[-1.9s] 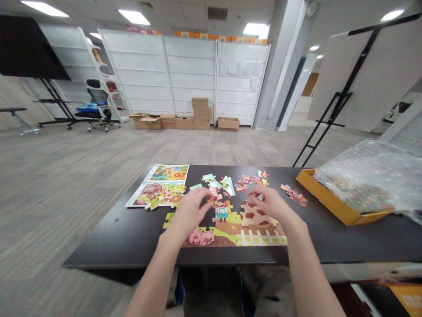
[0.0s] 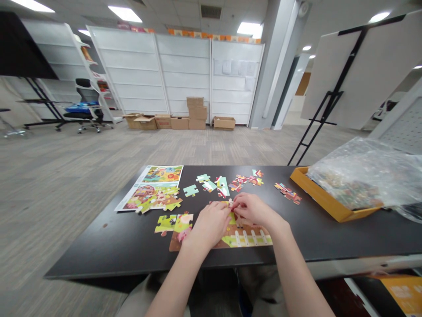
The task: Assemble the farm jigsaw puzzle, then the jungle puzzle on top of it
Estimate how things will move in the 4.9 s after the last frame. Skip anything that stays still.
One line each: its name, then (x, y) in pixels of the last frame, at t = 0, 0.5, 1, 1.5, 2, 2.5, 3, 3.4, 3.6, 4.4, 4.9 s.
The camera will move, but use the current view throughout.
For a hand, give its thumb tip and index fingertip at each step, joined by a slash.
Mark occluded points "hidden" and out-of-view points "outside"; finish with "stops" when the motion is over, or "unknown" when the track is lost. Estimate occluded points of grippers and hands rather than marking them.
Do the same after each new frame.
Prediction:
green and brown puzzle piece: (172, 203) (172, 203) (172, 203) (172, 205) (173, 205) (177, 204) (202, 216) (203, 223) stops
left hand: (229, 217)/(232, 211) (233, 220)/(235, 213) (174, 212)/(173, 211) (166, 214)/(165, 207) (173, 208)/(168, 203) (176, 208)/(173, 197) (195, 221)/(200, 209) (194, 227)/(200, 221) (198, 227)/(201, 224) (203, 222)/(208, 221) (166, 229)/(164, 216)
right hand: (237, 209)/(232, 212) (240, 208)/(240, 214) (248, 199)/(247, 202) (249, 199)/(247, 201) (247, 199)/(246, 201) (247, 200)/(245, 202) (245, 200)/(244, 203) stops

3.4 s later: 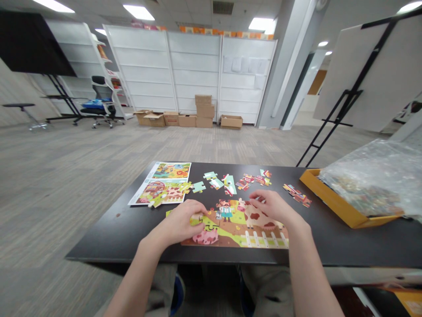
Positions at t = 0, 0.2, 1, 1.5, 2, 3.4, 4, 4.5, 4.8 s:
lime green puzzle piece: (169, 214) (169, 214) (169, 214) (175, 216) (189, 204) (160, 197) (162, 199) (158, 201) (158, 201)
red and purple puzzle piece: (243, 184) (243, 184) (243, 184) (243, 184) (243, 184) (243, 184) (248, 188) (228, 199) (224, 200)
left hand: (201, 222)/(207, 216) (205, 222)/(208, 219) (211, 218)/(215, 217) (174, 222)/(173, 210) (185, 210)/(186, 197) (167, 196)/(163, 190) (166, 198)/(163, 190) (222, 210)/(220, 193) (221, 198)/(219, 188)
right hand: (252, 200)/(250, 202) (251, 199)/(250, 203) (250, 200)/(249, 203) (250, 200)/(249, 202) (249, 201)/(249, 204) (244, 196)/(241, 191) (249, 192)/(249, 185) (233, 197)/(232, 192) (230, 204)/(233, 201)

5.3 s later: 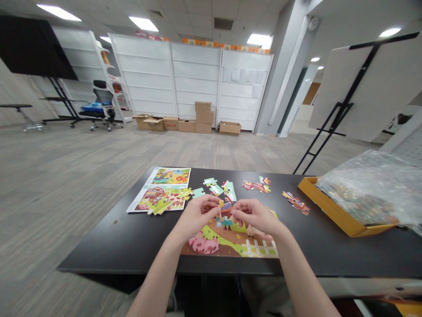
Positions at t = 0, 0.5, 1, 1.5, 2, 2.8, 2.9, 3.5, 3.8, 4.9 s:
red and purple puzzle piece: (226, 209) (191, 200) (199, 210) (201, 216) stops
left hand: (223, 210)/(222, 204) (186, 199)/(188, 196) (195, 205)/(197, 203) (192, 213)/(199, 211) (200, 217)/(204, 213) (203, 215)/(205, 215) (205, 220)/(207, 217) (205, 220)/(208, 216) (205, 218)/(208, 215) (206, 213)/(207, 214)
right hand: (230, 213)/(233, 218) (230, 226)/(228, 212) (238, 233)/(233, 218) (238, 232)/(233, 218) (238, 232)/(233, 218) (238, 232)/(234, 217) (238, 232)/(234, 217) (238, 232)/(234, 217) (253, 198)/(251, 198) (268, 196)/(271, 194)

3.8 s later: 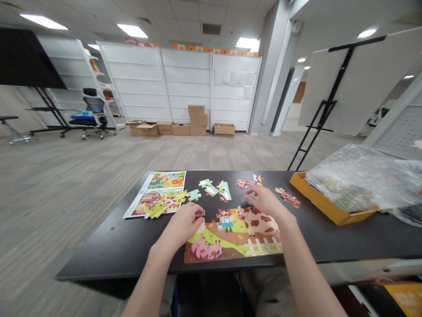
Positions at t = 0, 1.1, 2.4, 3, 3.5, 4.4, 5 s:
red and yellow barn window puzzle piece: (255, 185) (256, 190) (224, 198) (223, 203) stops
pale blue puzzle piece with red roof edge: (225, 195) (225, 195) (238, 189) (241, 190) stops
left hand: (201, 218)/(204, 215) (202, 213)/(204, 214) (219, 201)/(224, 197) (217, 205)/(221, 202) (220, 208)/(224, 208) (226, 216)/(230, 215) (195, 196)/(196, 193)
right hand: (247, 196)/(246, 196) (261, 193)/(264, 191) (238, 198)/(234, 196) (233, 206)/(227, 206) (234, 204)/(229, 207) (274, 196)/(272, 193) (296, 209)/(299, 201)

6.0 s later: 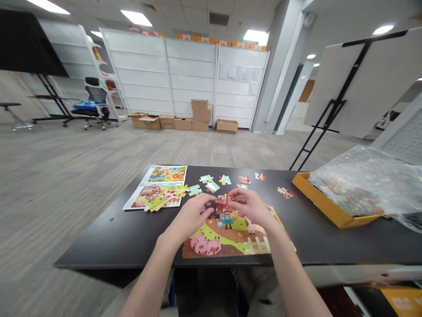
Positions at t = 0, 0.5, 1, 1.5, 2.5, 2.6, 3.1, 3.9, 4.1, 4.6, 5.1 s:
red fence puzzle piece: (223, 203) (209, 208) (211, 211) stops
red barn window puzzle piece: (245, 180) (245, 180) (245, 180) (245, 180) (245, 180) (245, 180) (245, 180) (258, 187) (258, 188) (259, 189) (229, 195)
left hand: (211, 208)/(218, 201) (204, 214)/(213, 205) (206, 217)/(214, 214) (207, 214)/(213, 215) (190, 210)/(197, 208) (189, 209)/(196, 207) (179, 201)/(182, 198) (195, 205)/(197, 203) (195, 205)/(197, 204) (193, 205)/(195, 204) (208, 199)/(211, 197)
right hand: (229, 204)/(229, 199) (215, 206)/(214, 202) (232, 200)/(232, 201) (233, 203)/(232, 203) (226, 213)/(223, 214) (226, 213)/(223, 213) (229, 207)/(227, 206) (254, 188)/(262, 188) (256, 189)/(261, 189) (259, 194)/(266, 190) (232, 191)/(231, 190)

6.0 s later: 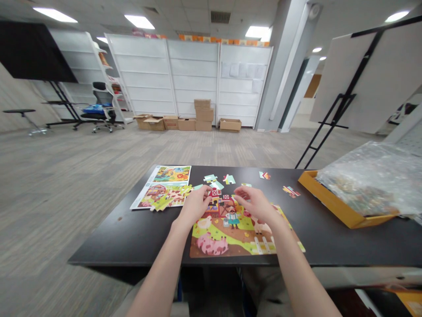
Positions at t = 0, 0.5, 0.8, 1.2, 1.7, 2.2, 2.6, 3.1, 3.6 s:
red barn window puzzle piece: (215, 194) (217, 196) (218, 196) (219, 198) (221, 198) (217, 198) (216, 197) (216, 196) (201, 193)
left hand: (210, 197)/(213, 193) (213, 198)/(216, 193) (213, 199)/(218, 194) (217, 202)/(222, 201) (219, 204)/(222, 204) (211, 202)/(218, 195) (208, 203)/(214, 197) (210, 198)/(217, 194) (194, 193)/(198, 191)
right hand: (236, 197)/(234, 196) (237, 197)/(235, 197) (237, 198)/(236, 197) (236, 199)/(236, 200) (235, 202)/(234, 203) (233, 205)/(232, 204) stops

